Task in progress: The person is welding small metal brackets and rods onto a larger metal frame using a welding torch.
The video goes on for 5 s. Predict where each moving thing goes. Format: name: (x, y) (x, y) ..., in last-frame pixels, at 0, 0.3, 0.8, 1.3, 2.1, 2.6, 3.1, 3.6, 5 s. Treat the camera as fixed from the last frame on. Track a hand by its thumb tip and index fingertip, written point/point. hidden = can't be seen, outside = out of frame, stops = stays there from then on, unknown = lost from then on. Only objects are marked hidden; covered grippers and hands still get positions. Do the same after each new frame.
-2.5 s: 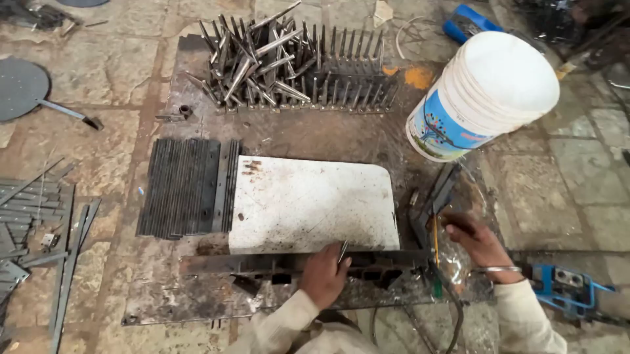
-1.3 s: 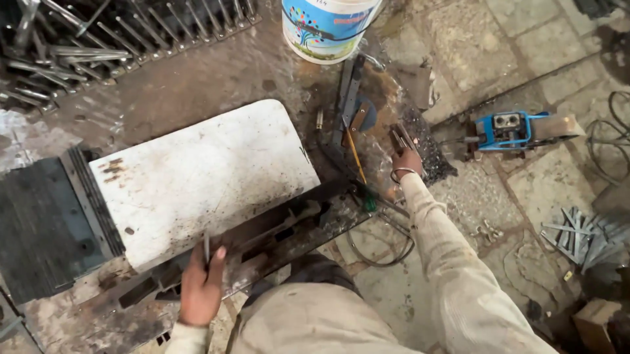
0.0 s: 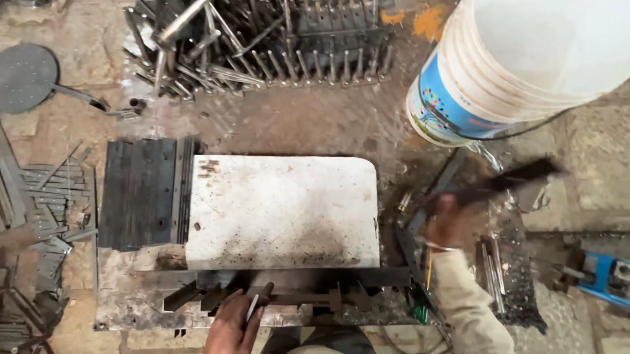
dark flat steel strip: (497, 185) (358, 79) (345, 56) (334, 39) (396, 163) (464, 249) (453, 242) stops
slotted steel plate: (165, 192) (165, 192) (165, 192) (165, 192) (165, 192) (165, 192) (165, 192) (157, 176) (191, 270)
T-handle clamp screw: (252, 308) (259, 310) (273, 317) (272, 309) (264, 291) (246, 318) (248, 302) stops
left hand: (259, 309)/(261, 299) (260, 311)/(261, 303) (269, 312)/(267, 304) (270, 304)/(268, 294) (255, 304)/(251, 293) (193, 353)/(198, 307) (162, 224)/(159, 223) (166, 212)/(165, 211) (133, 284)/(154, 278)
right hand: (443, 199)/(450, 196) (359, 113)/(363, 102) (359, 41)/(361, 38) (364, 47)/(367, 45) (411, 188)/(411, 184) (473, 241)/(483, 241) (364, 336)/(383, 330) outside (271, 247)/(272, 226)

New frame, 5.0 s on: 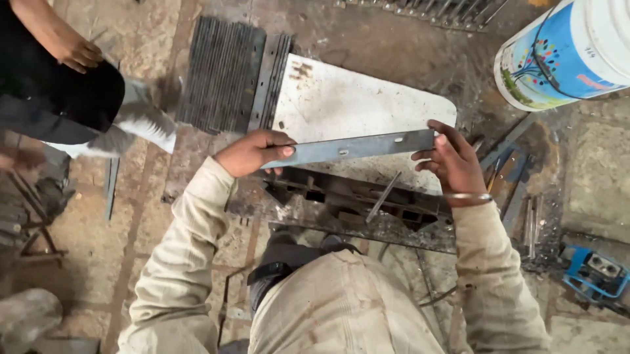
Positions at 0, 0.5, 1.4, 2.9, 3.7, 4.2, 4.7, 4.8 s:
slotted steel plate: (349, 148) (363, 144) (364, 169) (366, 182) (370, 188) (361, 186) (367, 184) (367, 184)
left hand: (292, 150)/(298, 153) (297, 137)/(298, 133) (326, 162)/(324, 158) (330, 170)/(328, 172) (344, 180)/(342, 181) (343, 175)/(342, 172) (350, 175)/(348, 176) (350, 176)/(350, 177)
right hand: (444, 139)/(435, 125) (443, 140)/(439, 136) (413, 177)/(410, 170) (410, 189)/(410, 188) (375, 234)/(379, 231) (336, 215)/(373, 211) (339, 196)/(364, 192) (339, 190)/(368, 187)

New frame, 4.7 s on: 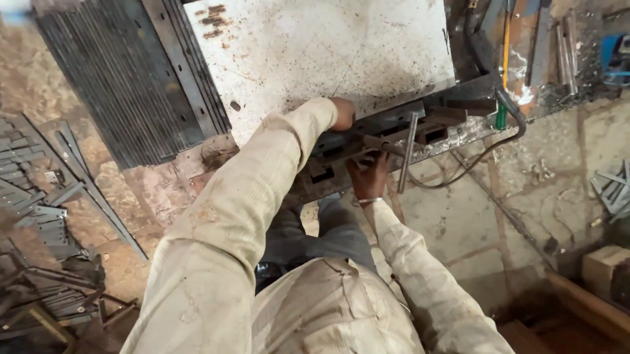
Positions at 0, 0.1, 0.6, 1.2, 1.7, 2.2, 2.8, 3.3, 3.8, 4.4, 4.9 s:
T-handle clamp screw: (408, 152) (408, 152) (408, 152) (408, 152) (408, 152) (397, 151) (391, 156) (387, 158) (389, 155) (388, 154) (394, 153)
right hand: (348, 159)/(372, 141) (344, 153)/(374, 133) (338, 152)/(351, 140) (340, 148)/(357, 134) (411, 187)/(419, 175) (425, 176)/(424, 148) (384, 178)/(393, 142) (389, 172)/(387, 142) (387, 168)/(394, 135) (391, 175)/(387, 143) (374, 157)/(409, 158)

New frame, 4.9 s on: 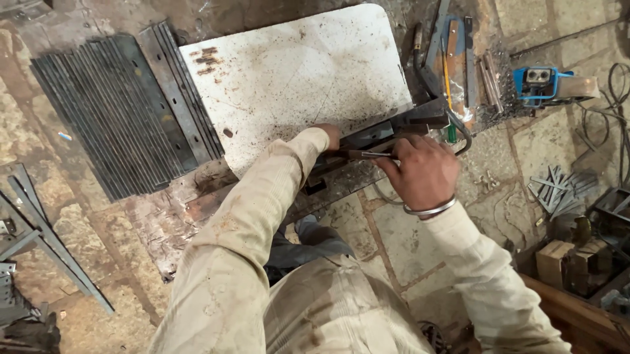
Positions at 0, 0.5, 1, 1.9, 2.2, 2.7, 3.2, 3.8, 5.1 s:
slotted steel plate: (349, 140) (365, 152) stops
T-handle clamp screw: (390, 155) (400, 158) (395, 161) (381, 161) (382, 165) (416, 162) stops
short shiny steel rod: hidden hidden hidden hidden (522, 80) (522, 80) (509, 72) (477, 132) (446, 139)
left hand: (334, 147)/(330, 144) (346, 149)/(347, 142) (414, 158)/(392, 144) (403, 162)/(372, 136) (394, 166)/(375, 137) (445, 187)/(415, 190) (488, 181)/(470, 175) (480, 138)/(452, 130) (447, 134)/(425, 130)
right hand: (373, 162)/(402, 159) (385, 158)/(412, 152) (444, 207)/(467, 176) (481, 165)/(485, 155) (487, 120)/(494, 121) (477, 102)/(489, 93) (501, 87)/(500, 79) (452, 132)/(451, 119) (429, 147)/(423, 143)

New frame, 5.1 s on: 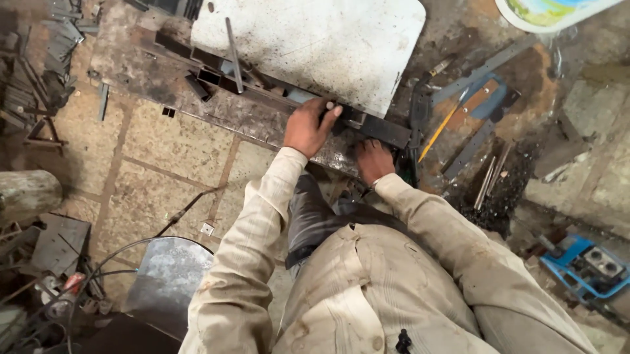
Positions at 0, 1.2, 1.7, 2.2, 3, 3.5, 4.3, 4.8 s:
short dark rectangular steel tube: (362, 148) (387, 141) (332, 111) (322, 108) (336, 109) (328, 104) (338, 92) (340, 91)
black welding torch with cable: (418, 103) (418, 103) (418, 103) (418, 103) (418, 103) (423, 95) (370, 188) (360, 165)
left hand: (339, 108)/(332, 98) (350, 115)/(338, 100) (345, 116)/(338, 105) (347, 122)/(337, 102) (338, 130)/(332, 96) (331, 132)/(323, 92) (332, 120)/(324, 100) (333, 119)/(323, 100)
right hand: (361, 155)/(359, 147) (387, 156)/(391, 139) (349, 114)/(336, 97) (347, 112)/(333, 97) (421, 132)/(443, 115) (411, 115)/(443, 104) (370, 209)/(376, 209) (357, 180)/(366, 182)

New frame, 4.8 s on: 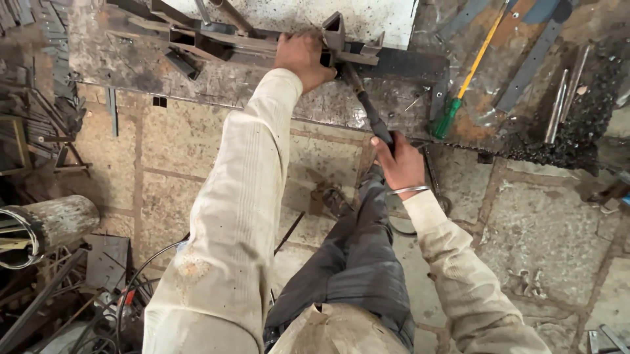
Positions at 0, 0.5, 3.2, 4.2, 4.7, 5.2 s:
short dark rectangular steel tube: (334, 29) (338, 33) (351, 25) hidden hidden hidden
black welding torch with cable: (374, 118) (375, 117) hidden outside outside outside
left hand: (333, 72)/(319, 52) (338, 74)/(325, 56) (330, 109)/(327, 132) (322, 62)/(327, 91) (322, 63)/(324, 89) (323, 66)/(324, 85)
right hand: (374, 140)/(386, 141) (372, 136)/(386, 140) outside outside outside outside

